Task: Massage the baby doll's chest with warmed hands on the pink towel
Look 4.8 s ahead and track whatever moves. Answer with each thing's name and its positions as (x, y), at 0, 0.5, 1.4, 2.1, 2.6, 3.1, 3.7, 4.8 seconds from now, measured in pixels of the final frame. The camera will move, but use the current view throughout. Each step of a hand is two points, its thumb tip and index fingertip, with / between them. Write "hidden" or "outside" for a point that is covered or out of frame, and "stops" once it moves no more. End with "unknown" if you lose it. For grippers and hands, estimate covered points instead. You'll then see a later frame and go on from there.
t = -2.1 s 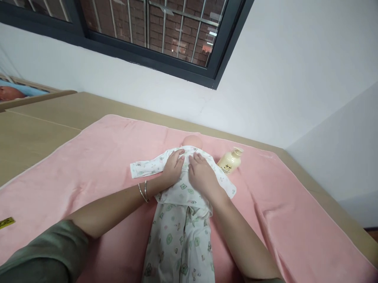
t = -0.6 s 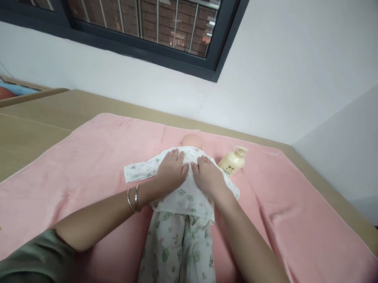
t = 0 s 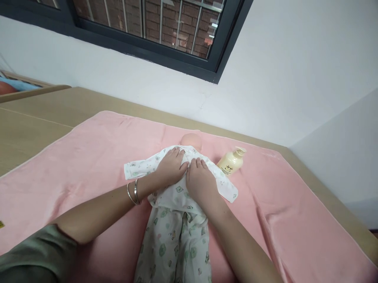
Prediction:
left hand: (185, 160)/(184, 151) (187, 167)/(188, 158) (185, 161)/(184, 151) (184, 165)/(187, 161) (187, 170)/(187, 158) (184, 164)/(185, 155) (184, 161)/(186, 156) (182, 160)/(185, 152)
right hand: (190, 167)/(194, 158) (193, 160)/(197, 153) (192, 161)/(194, 159) (190, 163)/(196, 154) (194, 158)/(195, 152) (191, 162)/(190, 158) (188, 165)/(191, 157) (194, 159)/(192, 148)

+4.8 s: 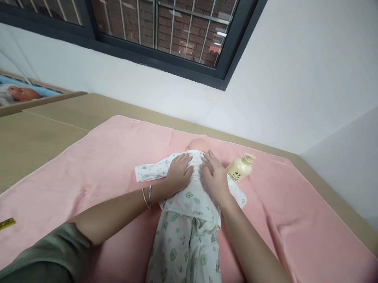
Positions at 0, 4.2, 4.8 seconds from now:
left hand: (190, 165)/(193, 157) (229, 140)/(237, 145) (223, 146)/(232, 152)

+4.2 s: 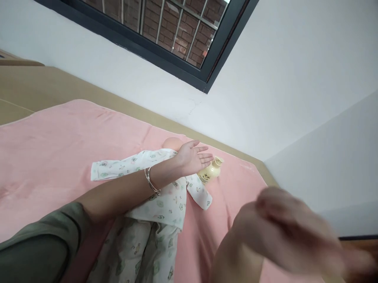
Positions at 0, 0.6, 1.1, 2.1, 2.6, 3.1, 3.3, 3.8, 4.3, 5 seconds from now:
baby doll in white patterned pajamas: (158, 203) (158, 203) (158, 203) (158, 203) (158, 203) (158, 203) (149, 207) (154, 202) (155, 203) (153, 200)
left hand: (201, 141)/(209, 147) (193, 146)/(203, 153) (167, 139)/(180, 143) (172, 156)/(188, 170) unknown

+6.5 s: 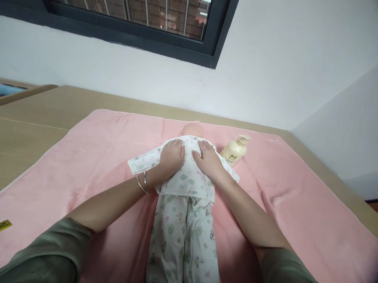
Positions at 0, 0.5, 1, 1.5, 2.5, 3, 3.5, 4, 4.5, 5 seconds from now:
left hand: (183, 145)/(185, 142) (189, 153)/(191, 145) (189, 153)/(190, 145) (188, 150)/(187, 143) (188, 151)/(187, 143) (189, 148)/(188, 143) (188, 149)/(189, 146) (191, 158)/(191, 150) (187, 148)/(189, 143) (191, 155)/(193, 150)
right hand: (194, 150)/(199, 140) (194, 151)/(195, 142) (196, 151)/(193, 145) (194, 155)/(193, 147) (194, 149)/(196, 140) (195, 150)/(195, 150) (193, 150)/(193, 146) (199, 145)/(198, 144) (194, 150)/(195, 142) (195, 148)/(198, 140)

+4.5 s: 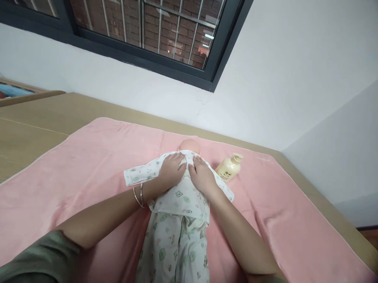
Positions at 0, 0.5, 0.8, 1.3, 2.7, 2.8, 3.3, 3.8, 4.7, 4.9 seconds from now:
left hand: (183, 162)/(186, 157) (187, 170)/(189, 164) (184, 163)/(187, 163) (187, 170)/(191, 163) (180, 163)/(184, 156) (179, 162)/(183, 156) (178, 162)/(183, 157) (179, 162)/(183, 157) (213, 140)/(222, 148) (212, 140)/(222, 146)
right hand: (190, 164)/(192, 157) (192, 163)/(194, 155) (188, 170)/(190, 160) (193, 165)/(194, 159) (194, 163)/(194, 156) (191, 165)/(192, 151) (187, 167)/(186, 155) (185, 170)/(183, 158) (238, 149)/(243, 137) (227, 150)/(233, 146)

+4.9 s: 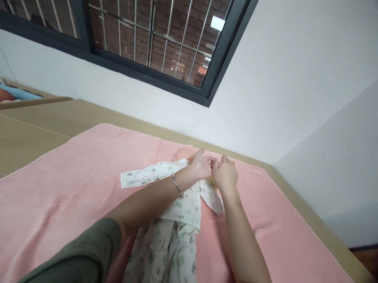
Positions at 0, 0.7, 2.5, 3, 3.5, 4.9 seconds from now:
left hand: (204, 149)/(214, 155) (191, 157)/(201, 157) (138, 245)/(151, 173) unknown
right hand: (217, 158)/(223, 155) (217, 157)/(219, 158) outside/(113, 255) unknown

